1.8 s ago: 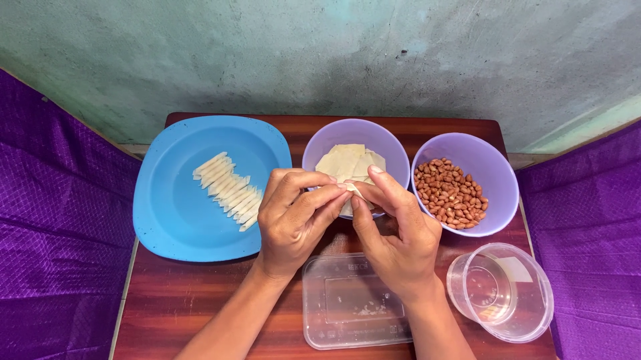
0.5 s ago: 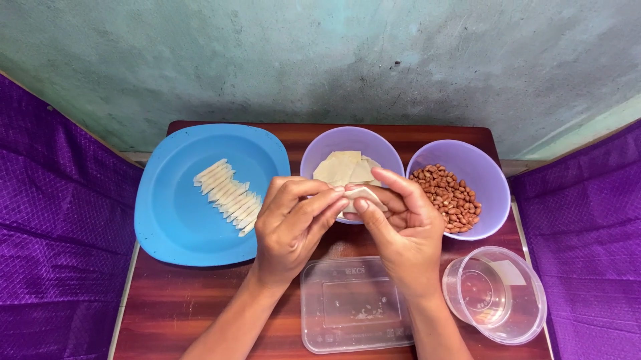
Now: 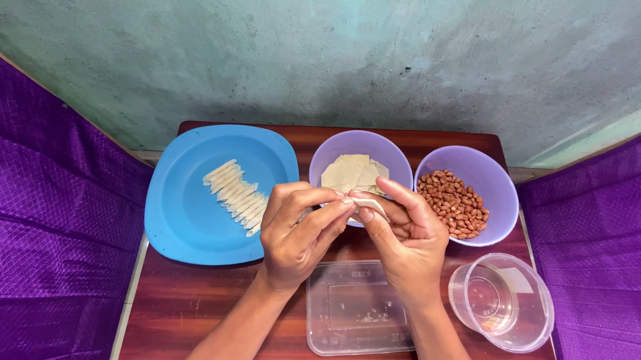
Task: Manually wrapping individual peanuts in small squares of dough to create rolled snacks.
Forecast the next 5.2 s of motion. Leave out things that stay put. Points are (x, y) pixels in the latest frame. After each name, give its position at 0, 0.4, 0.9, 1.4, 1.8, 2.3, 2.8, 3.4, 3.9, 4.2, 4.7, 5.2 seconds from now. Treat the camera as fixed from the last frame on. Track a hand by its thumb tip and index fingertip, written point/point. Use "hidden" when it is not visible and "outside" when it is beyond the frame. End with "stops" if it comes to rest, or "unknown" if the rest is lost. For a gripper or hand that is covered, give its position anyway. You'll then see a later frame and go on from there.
thin dough square wrapper: (358, 202) (357, 201) (353, 199) (354, 200) (357, 203) (358, 201) (338, 209) (321, 185) (328, 186) (360, 223) (385, 297) (377, 299)
small stack of dough squares: (370, 206) (371, 203) (370, 203) (370, 204) (371, 202) (366, 202) (348, 215) (376, 186) (361, 169) stops
left hand: (353, 207)/(351, 203) (354, 212)/(353, 207) (350, 204)/(345, 198) (349, 204)/(345, 201) (353, 212)/(351, 210) (357, 220)/(356, 215) (325, 201)/(321, 194) (305, 175)/(308, 171) (318, 178)/(312, 156) (364, 213)/(361, 187) (385, 230)/(387, 216) (372, 288)/(371, 280)
right hand: (363, 218)/(380, 182) (370, 216)/(388, 180) (371, 215)/(388, 180) (370, 216)/(387, 181) (368, 213)/(383, 178) (380, 208)/(380, 167) (359, 217)/(367, 167) (382, 189)/(407, 149) (382, 193)/(392, 155) (374, 225)/(393, 179) (396, 297)/(410, 251) (389, 300)/(390, 273)

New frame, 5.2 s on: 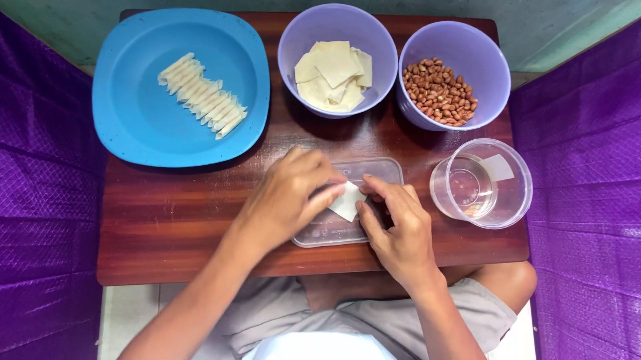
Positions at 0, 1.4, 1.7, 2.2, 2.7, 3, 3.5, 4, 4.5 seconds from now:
left hand: (340, 190)/(340, 183) (342, 221)/(344, 193) (349, 238)/(346, 198) (349, 250)/(347, 188) (335, 218)/(338, 206) (340, 207)/(349, 219) (344, 204)/(352, 201) (343, 203)/(354, 198) (342, 221)/(346, 215)
right hand: (359, 202)/(360, 174) (371, 202)/(360, 192) (368, 211)/(370, 180) (376, 212)/(390, 174) (374, 214)/(389, 176) (365, 219)/(388, 177) (367, 215)/(386, 173) (361, 204)/(383, 161) (349, 211)/(364, 174)

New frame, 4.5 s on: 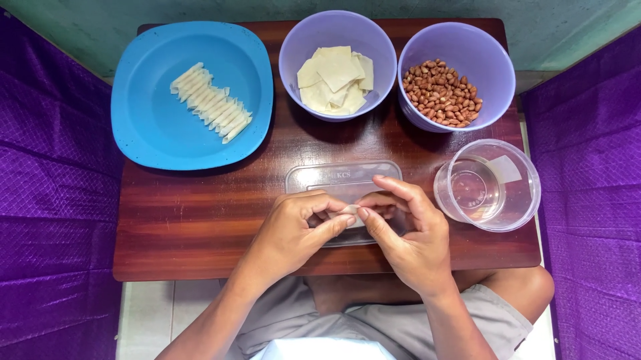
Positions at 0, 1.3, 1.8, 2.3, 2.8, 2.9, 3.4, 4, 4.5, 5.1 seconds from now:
thin dough square wrapper: (351, 214) (347, 208) (347, 198) (344, 200) (346, 197) stops
left hand: (349, 223)/(353, 216) (345, 196)/(351, 183) (337, 200)/(337, 176) (341, 210)/(337, 183) (345, 184)/(351, 164) (357, 161)/(364, 135) (417, 115)/(437, 91) (415, 115)/(437, 104) (412, 105)/(435, 96) (414, 104)/(432, 99)
right hand: (356, 213)/(371, 176) (360, 199)/(383, 152) (357, 200)/(359, 167) (356, 202)/(357, 167) (369, 195)/(368, 190) (386, 179)/(380, 177) (426, 104)/(418, 73) (477, 68)/(461, 56) (464, 93)/(453, 85) (465, 90)/(460, 87)

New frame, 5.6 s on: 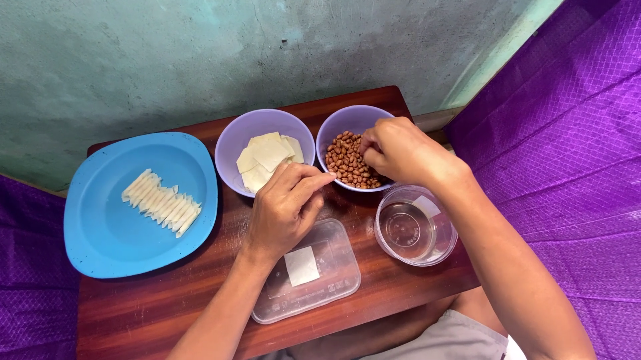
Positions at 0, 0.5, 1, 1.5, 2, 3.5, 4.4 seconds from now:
left hand: (321, 185)/(335, 178) (320, 186)/(333, 179) (321, 186)/(333, 178) (321, 185)/(333, 178) (314, 183)/(326, 174) (295, 273)/(292, 268) (301, 290)/(295, 282)
right hand: (369, 154)/(369, 160) (355, 147)/(356, 151) (366, 135)/(352, 140) (362, 141)/(356, 142) (351, 174)/(344, 170) (307, 279)/(299, 277) (302, 278)/(300, 278)

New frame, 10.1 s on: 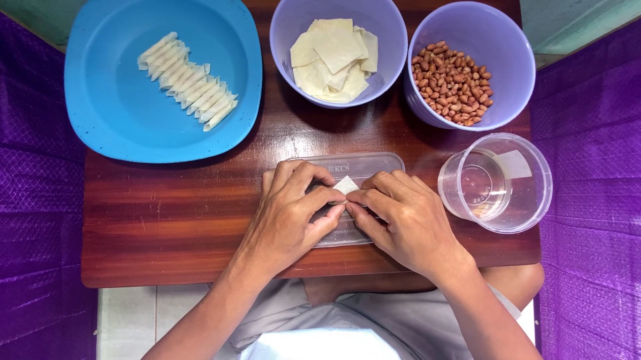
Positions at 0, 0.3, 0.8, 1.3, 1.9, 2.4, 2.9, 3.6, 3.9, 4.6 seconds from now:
thin dough square wrapper: (346, 189) (345, 190) (342, 192) (343, 187) (340, 191) (352, 197) (377, 210) (453, 216) stops
left hand: (340, 209)/(341, 201) (338, 210)/(339, 201) (336, 208)/(340, 193) (338, 204)/(339, 194) (327, 193)/(332, 181) (355, 227)/(362, 212) (384, 227)/(392, 231) (454, 225)/(448, 238) (456, 223)/(452, 231) (456, 222)/(453, 228)
right hand: (353, 207)/(352, 198) (353, 210)/(352, 202) (350, 203)/(351, 196) (352, 201)/(350, 194) (347, 197)/(346, 187) (366, 210)/(371, 195) (393, 230)/(394, 213) (547, 207)/(503, 190) (543, 205)/(496, 191) (524, 236)/(506, 216)

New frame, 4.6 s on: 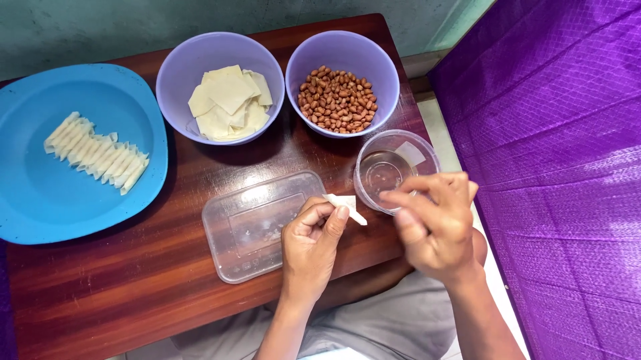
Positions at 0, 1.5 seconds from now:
thin dough square wrapper: (344, 207) (354, 222)
left hand: (346, 214)/(349, 221) (354, 228)/(358, 235)
right hand: (398, 211)/(381, 199) (398, 233)/(382, 207)

